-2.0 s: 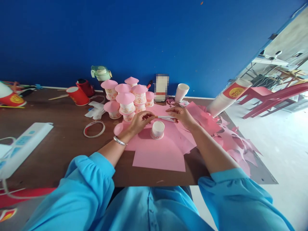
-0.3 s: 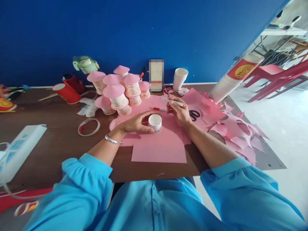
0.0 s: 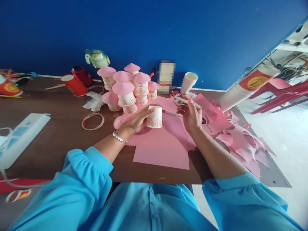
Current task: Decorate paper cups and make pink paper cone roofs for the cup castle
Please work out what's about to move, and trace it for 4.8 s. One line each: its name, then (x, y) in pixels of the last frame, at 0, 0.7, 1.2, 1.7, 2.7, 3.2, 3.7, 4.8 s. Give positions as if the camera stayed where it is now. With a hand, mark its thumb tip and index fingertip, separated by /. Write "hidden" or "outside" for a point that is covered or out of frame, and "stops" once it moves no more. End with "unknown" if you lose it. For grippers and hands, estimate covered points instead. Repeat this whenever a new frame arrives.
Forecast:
white paper cup with red flower drawings: (154, 117) (157, 120) (157, 119) (157, 119) (155, 118) (156, 118) hidden (168, 111)
white marker with orange end: (188, 103) (184, 135) (181, 136) (182, 136) (183, 134) (182, 135) (182, 135) (189, 117)
right hand: (188, 99)/(183, 99) (170, 130)/(171, 130) (170, 131)/(168, 130) (170, 130)/(168, 130) (171, 128)/(170, 127) (170, 129)/(169, 128) (170, 129)/(169, 128) (168, 125)/(181, 109)

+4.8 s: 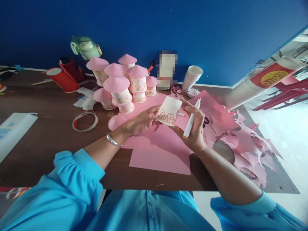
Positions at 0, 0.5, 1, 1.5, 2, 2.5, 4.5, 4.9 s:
white paper cup with red flower drawings: (168, 111) (164, 114) (157, 107) (157, 108) (158, 111) (160, 113) (162, 115) (161, 116)
white marker with orange end: (192, 119) (184, 119) (185, 120) (192, 134) (188, 133) (189, 137) (184, 137) (187, 135)
right hand: (168, 127)/(183, 109) (166, 126)/(175, 111) (174, 121)/(177, 109) (179, 127)/(174, 122) (177, 125)/(178, 123) (176, 127)/(176, 125) (174, 125)/(171, 123) (176, 123)/(175, 123)

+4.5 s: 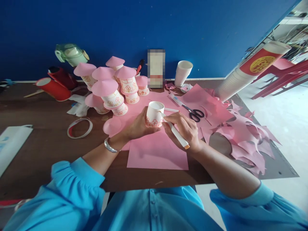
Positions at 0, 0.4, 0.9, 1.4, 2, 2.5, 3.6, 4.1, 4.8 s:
white marker with orange end: (177, 133) (179, 132) (180, 130) (179, 133) (169, 140) (170, 137) (170, 137) (173, 134) (175, 135)
right hand: (166, 122)/(163, 121) (167, 120)/(166, 120) (169, 120)/(166, 119) (168, 122)/(166, 124) (158, 129)/(157, 128) (161, 126)/(158, 123) (160, 126)/(158, 125) (164, 124)/(160, 122) (165, 123)/(163, 123)

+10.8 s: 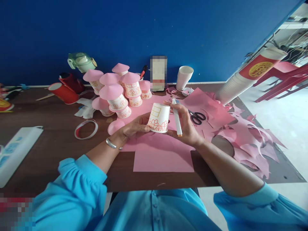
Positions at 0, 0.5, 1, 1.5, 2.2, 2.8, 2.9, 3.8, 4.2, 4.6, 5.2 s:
white marker with orange end: (177, 117) (174, 116) (172, 119) (179, 142) (176, 139) (174, 143) (174, 142) (175, 140) (177, 140) (181, 138) (182, 137)
left hand: (152, 130)/(163, 119) (167, 131)/(159, 108) (167, 128)/(166, 117) (167, 129)/(162, 119) (170, 132)/(161, 121) (169, 132)/(160, 123) (168, 132)/(160, 122) (167, 134)/(162, 120) (167, 135)/(162, 125) (164, 134)/(165, 126) (163, 135)/(166, 126)
right hand: (161, 132)/(170, 106) (164, 123)/(168, 104) (160, 130)/(167, 106) (168, 133)/(166, 130) (168, 130)/(167, 130) (165, 133)/(163, 133) (165, 134)/(164, 134) (168, 131)/(166, 130) (170, 131)/(168, 130) (172, 128)/(171, 127) (173, 128)/(170, 126)

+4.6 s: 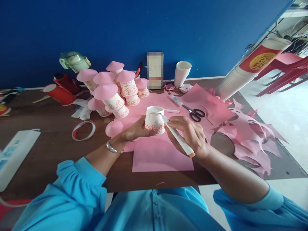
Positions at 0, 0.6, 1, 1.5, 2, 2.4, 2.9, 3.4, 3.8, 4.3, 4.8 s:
white paper cup with red flower drawings: (154, 120) (154, 120) (153, 120) (152, 118) (154, 115) (155, 116) (155, 116) (153, 115) stops
white marker with orange end: (178, 137) (179, 136) (179, 136) (177, 139) (168, 145) (167, 142) (167, 142) (170, 141) (172, 138) (174, 136) (174, 136)
left hand: (161, 134)/(162, 125) (160, 134)/(163, 125) (161, 133)/(162, 124) (158, 131)/(159, 124) (160, 130)/(158, 118) (161, 133)/(159, 118) (161, 132)/(158, 117) (159, 128)/(156, 118) (160, 127)/(156, 120) (160, 128)/(159, 120) (160, 128)/(159, 121)
right hand: (169, 127)/(167, 126) (170, 126)/(166, 125) (170, 127)/(167, 127) (167, 129)/(165, 129) (161, 136)/(158, 135) (160, 134)/(157, 133) (160, 134)/(157, 134) (162, 132)/(159, 132) (166, 130)/(161, 129) (167, 128)/(163, 127) (168, 128)/(163, 126)

